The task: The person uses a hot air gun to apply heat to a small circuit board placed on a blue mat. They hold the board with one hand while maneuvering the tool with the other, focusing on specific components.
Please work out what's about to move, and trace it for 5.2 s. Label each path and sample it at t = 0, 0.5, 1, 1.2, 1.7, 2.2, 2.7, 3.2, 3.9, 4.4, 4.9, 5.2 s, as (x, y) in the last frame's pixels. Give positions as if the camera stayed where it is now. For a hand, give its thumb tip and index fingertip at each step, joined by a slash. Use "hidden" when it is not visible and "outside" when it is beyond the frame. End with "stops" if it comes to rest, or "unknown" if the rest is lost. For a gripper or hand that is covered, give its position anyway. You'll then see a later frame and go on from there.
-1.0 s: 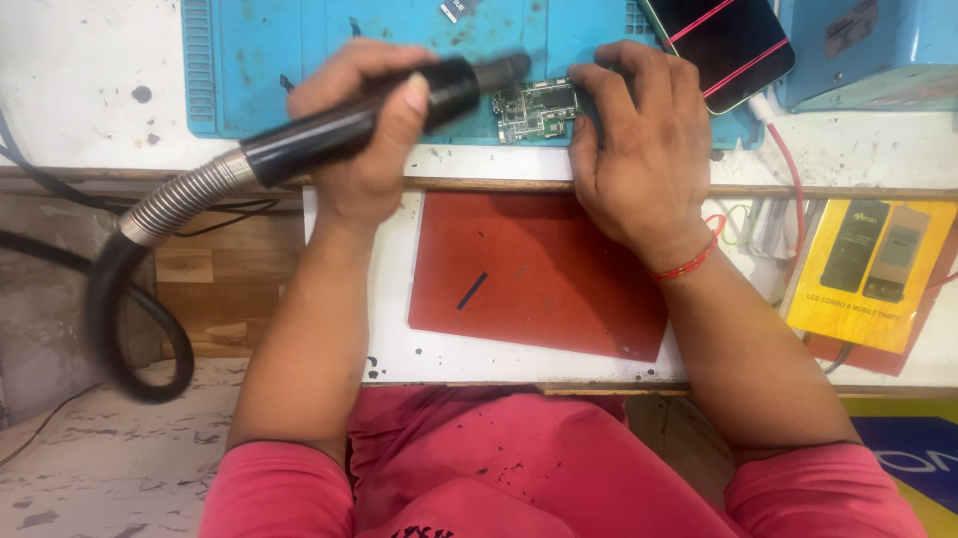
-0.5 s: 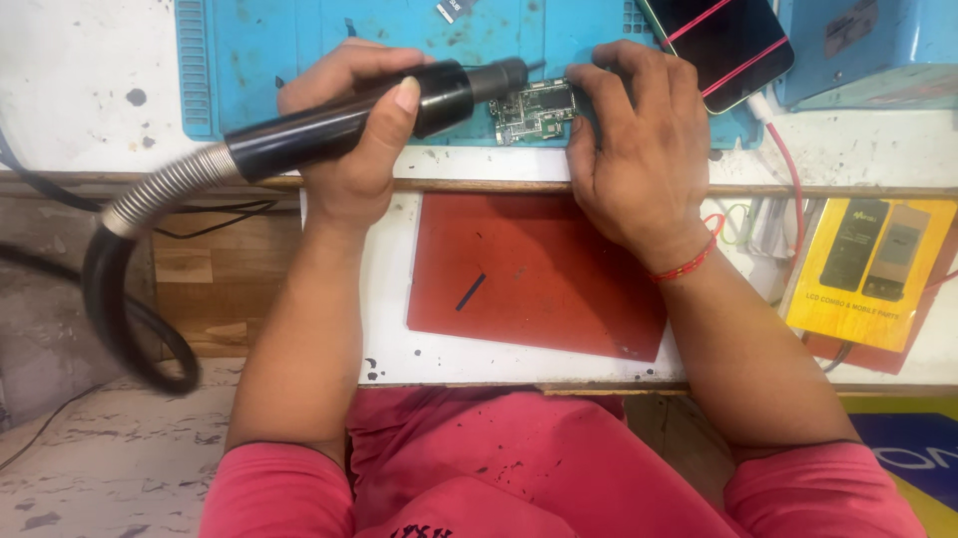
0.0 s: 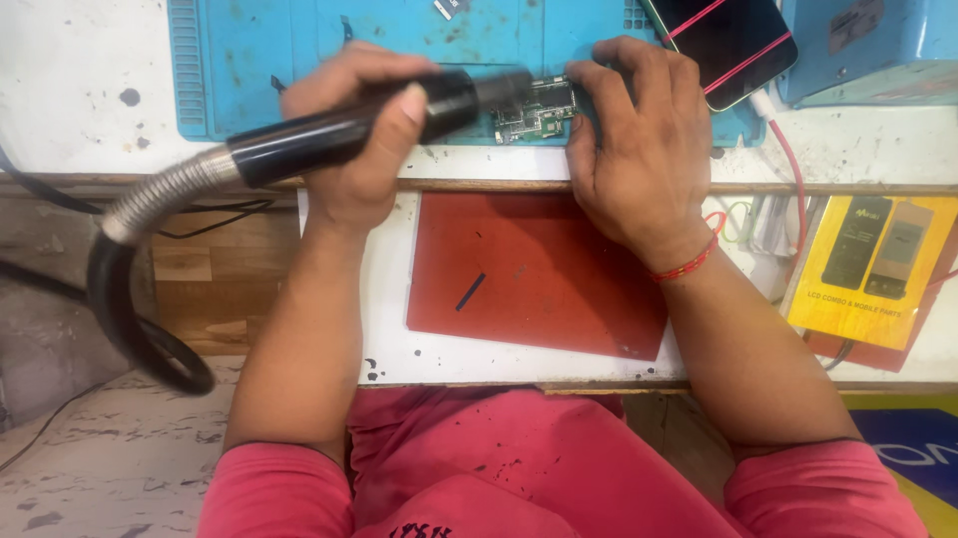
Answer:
black hot air gun with hose: (340, 131) (368, 136) (341, 125) (337, 126) (369, 136) (360, 148) (363, 143) (354, 132) (362, 146) (363, 138) (370, 147) (352, 135)
left hand: (421, 106)/(426, 79) (432, 111)/(438, 88) (421, 105)/(432, 90) (415, 91)/(425, 78) (434, 112)/(440, 84) (428, 118)/(434, 94) (437, 116)/(441, 90) (425, 107)/(432, 85) (436, 120)/(442, 93) (439, 115)/(443, 90) (437, 115)/(439, 91) (429, 109)/(435, 92)

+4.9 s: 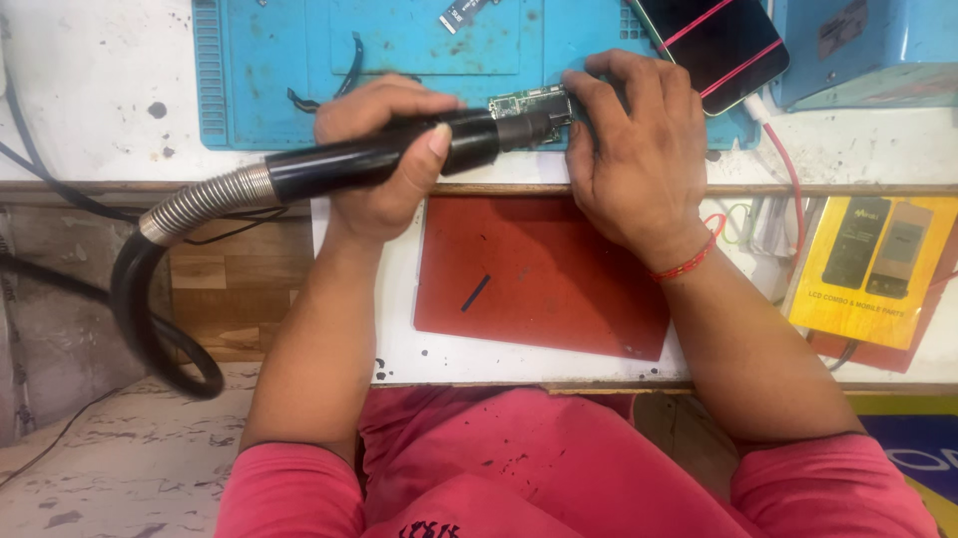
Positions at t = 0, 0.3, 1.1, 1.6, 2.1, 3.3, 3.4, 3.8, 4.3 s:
black hot air gun with hose: (373, 157) (354, 146) (362, 157) (363, 152) (357, 140) (364, 131) (363, 139) (384, 159) (412, 153)
left hand: (437, 125)/(438, 102) (428, 119)/(435, 103) (422, 119)/(430, 102) (430, 121)/(435, 98) (427, 116)/(431, 97) (428, 106)/(436, 92) (421, 103)/(433, 89) (445, 127)/(450, 106) (446, 129)/(452, 111)
right hand: (584, 132)/(576, 87) (585, 128)/(575, 86) (588, 134)/(578, 88) (587, 130)/(579, 85) (589, 127)/(577, 84) (572, 159)/(576, 122) (528, 266)/(531, 233) (515, 389)/(519, 363) (452, 363)/(456, 344)

